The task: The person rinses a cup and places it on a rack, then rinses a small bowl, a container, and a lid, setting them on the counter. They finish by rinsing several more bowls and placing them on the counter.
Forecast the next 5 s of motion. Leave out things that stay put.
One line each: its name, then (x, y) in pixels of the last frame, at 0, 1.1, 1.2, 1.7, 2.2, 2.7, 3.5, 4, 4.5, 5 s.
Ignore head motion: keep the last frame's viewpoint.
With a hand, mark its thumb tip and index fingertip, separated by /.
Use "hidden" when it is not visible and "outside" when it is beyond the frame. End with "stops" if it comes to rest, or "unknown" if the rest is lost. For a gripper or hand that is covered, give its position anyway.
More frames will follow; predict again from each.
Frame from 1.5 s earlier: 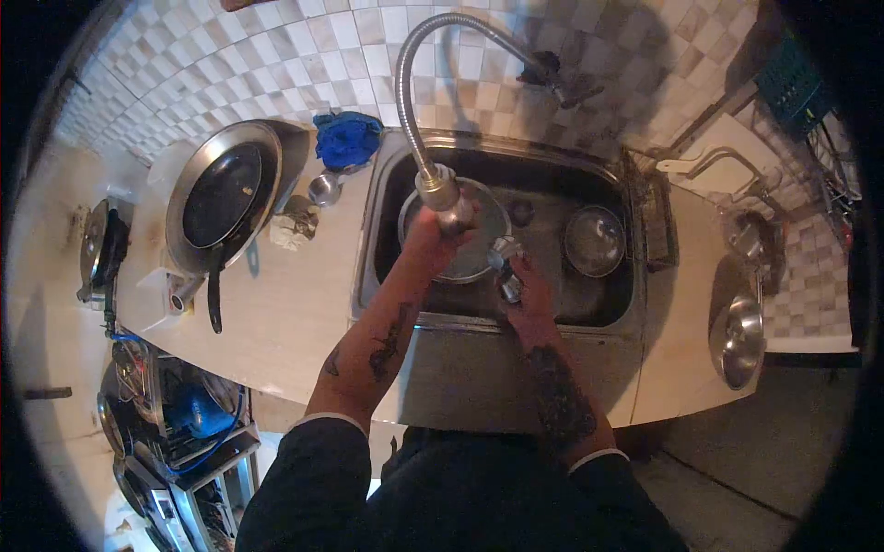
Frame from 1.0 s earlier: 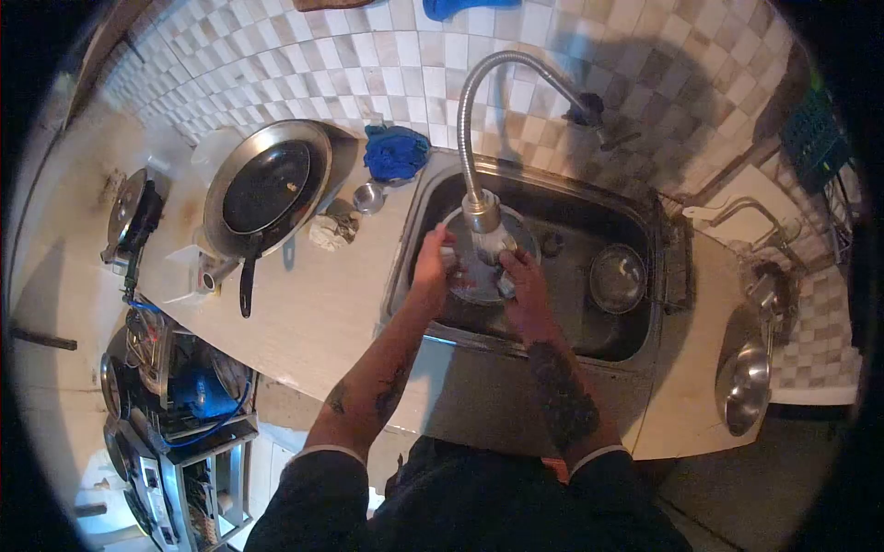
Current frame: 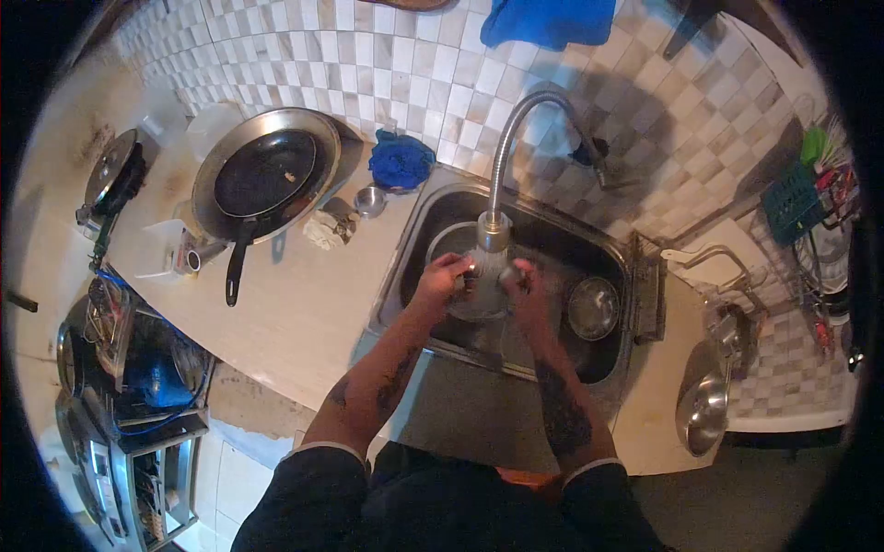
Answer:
small metal cup: (512, 277) (521, 274) (511, 281) (499, 284) (508, 268) (497, 272) (514, 267) (487, 279) (498, 263) hidden
small metal sauce cup: (467, 277) hidden hidden (471, 283) (461, 266) (469, 287) (475, 270) (449, 269) (477, 269) (482, 282)
left hand: (469, 258)/(471, 263) (488, 248)/(486, 238) (483, 256)/(486, 249) (481, 275)/(478, 257) (475, 258)/(475, 248) (477, 266)/(481, 269) (492, 257)/(491, 256) (468, 266)/(459, 268) (487, 247)/(495, 248) (494, 284)/(494, 277)
right hand: (506, 278)/(514, 267) (501, 293)/(508, 277) (500, 302)/(503, 279) (492, 294)/(490, 266) (497, 267)/(501, 257) (488, 269)/(481, 256) (512, 287)/(515, 257) (487, 279)/(482, 259) (500, 250)/(497, 252) (513, 241)/(493, 255)

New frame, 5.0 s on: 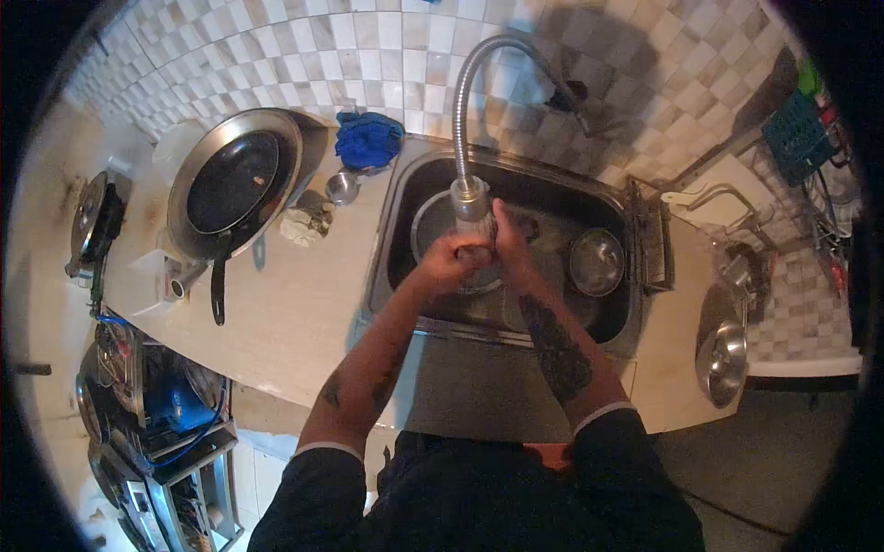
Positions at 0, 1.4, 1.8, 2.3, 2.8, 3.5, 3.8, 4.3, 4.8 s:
small metal cup: hidden (502, 244) (496, 245) (482, 245) (487, 241) (494, 237) (467, 256) (503, 222) (530, 196)
small metal sauce cup: (470, 254) (454, 258) (455, 232) (448, 234) (457, 239) (456, 254) (454, 261) (466, 241) (444, 258)
left hand: (482, 254)/(482, 246) (460, 233)/(465, 234) (479, 232)/(467, 214) (475, 237)/(466, 216) (482, 240)/(482, 226) (462, 236)/(464, 241) (460, 237)/(465, 236) (471, 220)/(479, 212) (444, 259)/(442, 241)
right hand: (498, 203)/(479, 221) (495, 247)/(491, 223) (494, 236)/(488, 220) (488, 214)/(467, 217) (478, 229)/(470, 214) (477, 235)/(474, 218) (466, 234)/(453, 229) (517, 204)/(518, 191) (519, 203)/(523, 201)

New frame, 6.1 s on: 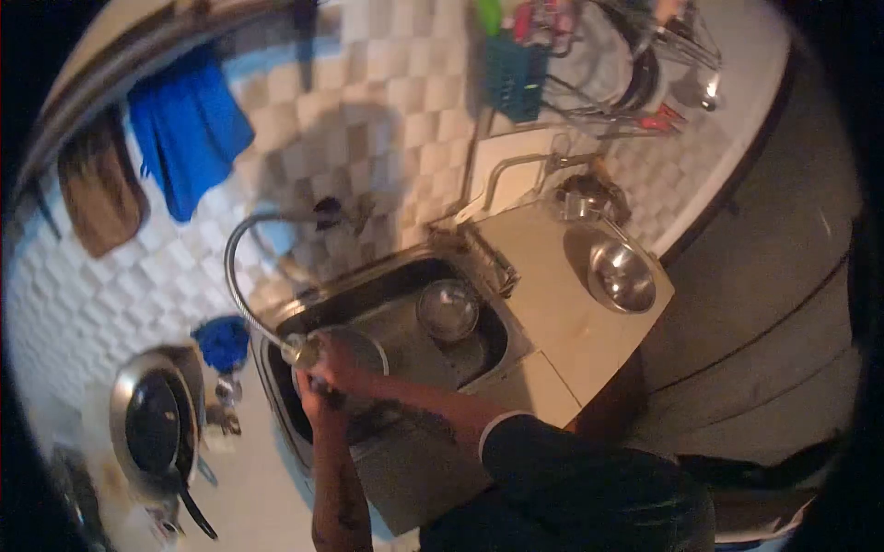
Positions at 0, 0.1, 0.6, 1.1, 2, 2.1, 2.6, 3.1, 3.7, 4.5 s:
small metal sauce cup: (320, 385) (332, 387) (386, 396) (438, 401) (412, 442) (386, 433) (459, 413) (493, 388) (536, 354) hidden
left hand: (305, 371)/(313, 354) (312, 371)/(311, 352) (414, 352)/(437, 339) (438, 376)/(436, 378) (415, 431)/(410, 411) (393, 433)/(399, 412) (467, 406)/(455, 403) (468, 423)/(451, 411) (493, 360)/(500, 367) (618, 497)/(612, 504)
right hand: (309, 367)/(307, 354) (312, 365)/(307, 344) (433, 390)/(405, 358) (513, 384)/(492, 348) (474, 435)/(468, 359) (560, 357)/(566, 286) (651, 106)/(646, 102) (624, 90)/(617, 86) (576, 368)/(558, 328) unknown

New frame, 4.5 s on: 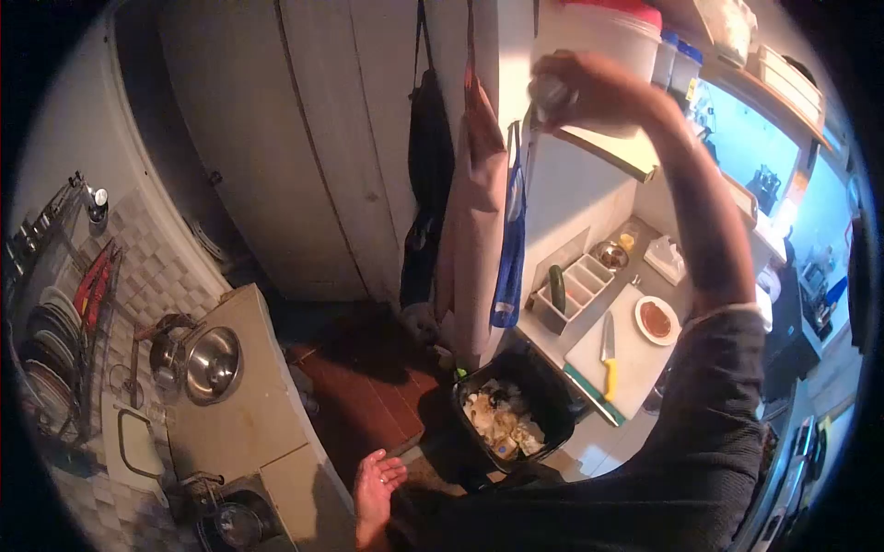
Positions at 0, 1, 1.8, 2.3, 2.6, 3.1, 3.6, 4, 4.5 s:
clear plastic container: hidden outside outside outside (276, 547) outside outside outside outside
left hand: (361, 463)/(382, 453) outside outside outside outside outside outside outside outside
right hand: (555, 137)/(536, 86) (340, 389)/(315, 358) outside outside outside/(289, 550) outside outside outside outside

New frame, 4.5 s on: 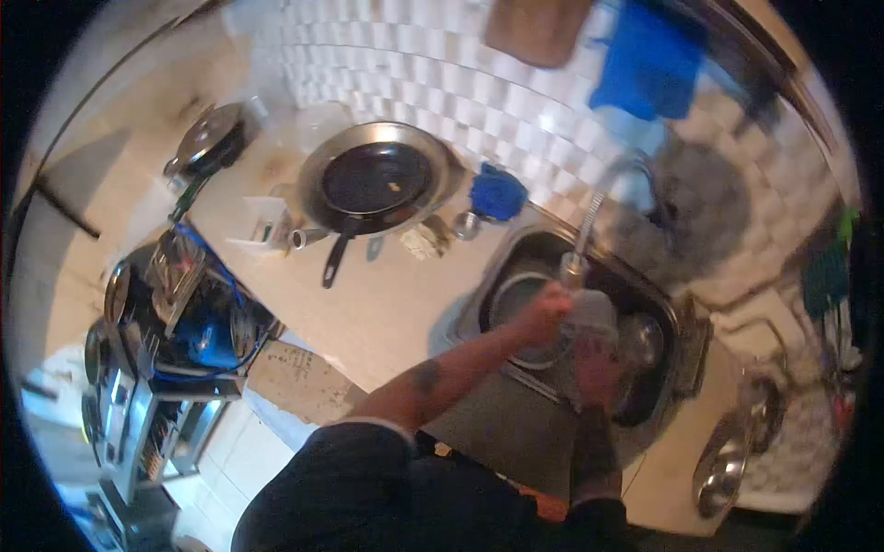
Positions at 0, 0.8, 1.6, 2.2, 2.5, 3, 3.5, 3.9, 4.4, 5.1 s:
flexible metal faucet: (605, 186) (605, 186) (605, 186) (605, 186) (611, 179) (627, 189) (604, 191) stops
steel pot: (530, 320) (530, 320) (526, 309) (543, 303) (558, 313) (578, 323) (552, 318) (566, 334) (575, 339) (705, 420)
clear plastic container: (590, 328) (546, 306) hidden hidden hidden hidden hidden hidden hidden hidden
left hand: (558, 315)/(564, 305) (479, 343)/(512, 285) (320, 129)/(317, 107) (492, 218)/(503, 189) (592, 271)/(589, 258) (604, 291)/(597, 286) (516, 314)/(500, 290) (524, 308)/(527, 294) (544, 367)/(553, 362) (677, 447)/(675, 437)
right hand: (583, 342)/(590, 332) (559, 324)/(557, 319) (487, 326)/(498, 346) (556, 303)/(566, 295) (600, 312)/(588, 314) (605, 337)/(605, 327) (547, 374)/(545, 362) (590, 379)/(625, 362) (604, 357)/(614, 351) (708, 504)/(696, 485)

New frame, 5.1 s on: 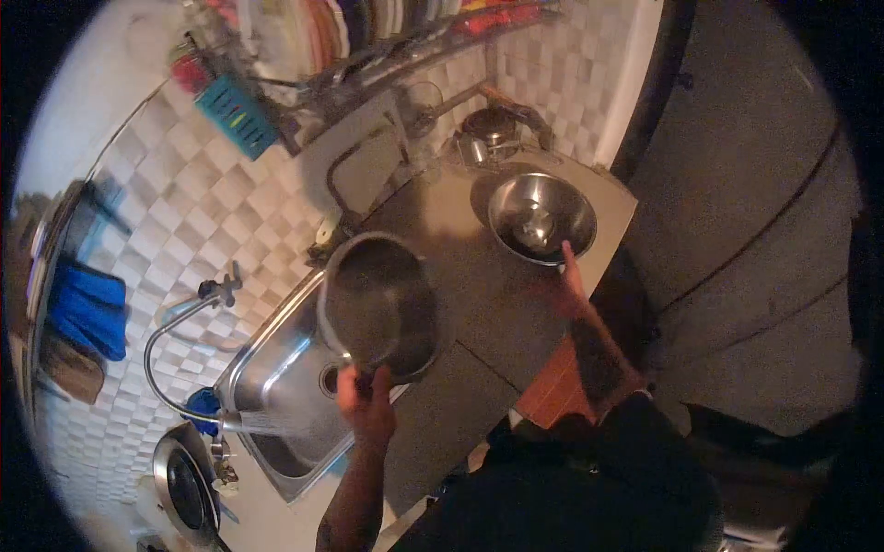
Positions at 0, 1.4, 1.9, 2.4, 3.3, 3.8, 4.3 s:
steel pot: (380, 309) (410, 277) stops
large steel mixing bowl: (541, 219) (482, 224) stops
small steel bowl: (347, 321) (347, 321) (296, 415) (287, 411) (278, 425) (290, 416) (284, 439)
left hand: (382, 371)/(372, 369) (312, 432)/(312, 433) (265, 428)/(262, 417) (236, 422)/(253, 412) (283, 428)/(279, 419) (281, 425)/(280, 416) (262, 449)/(261, 440)
right hand: (562, 247)/(535, 259) (363, 358)/(351, 339) (284, 420)/(285, 412) (266, 396)/(269, 400) (274, 410)/(272, 410) (275, 401)/(279, 405) (244, 430)/(251, 418)

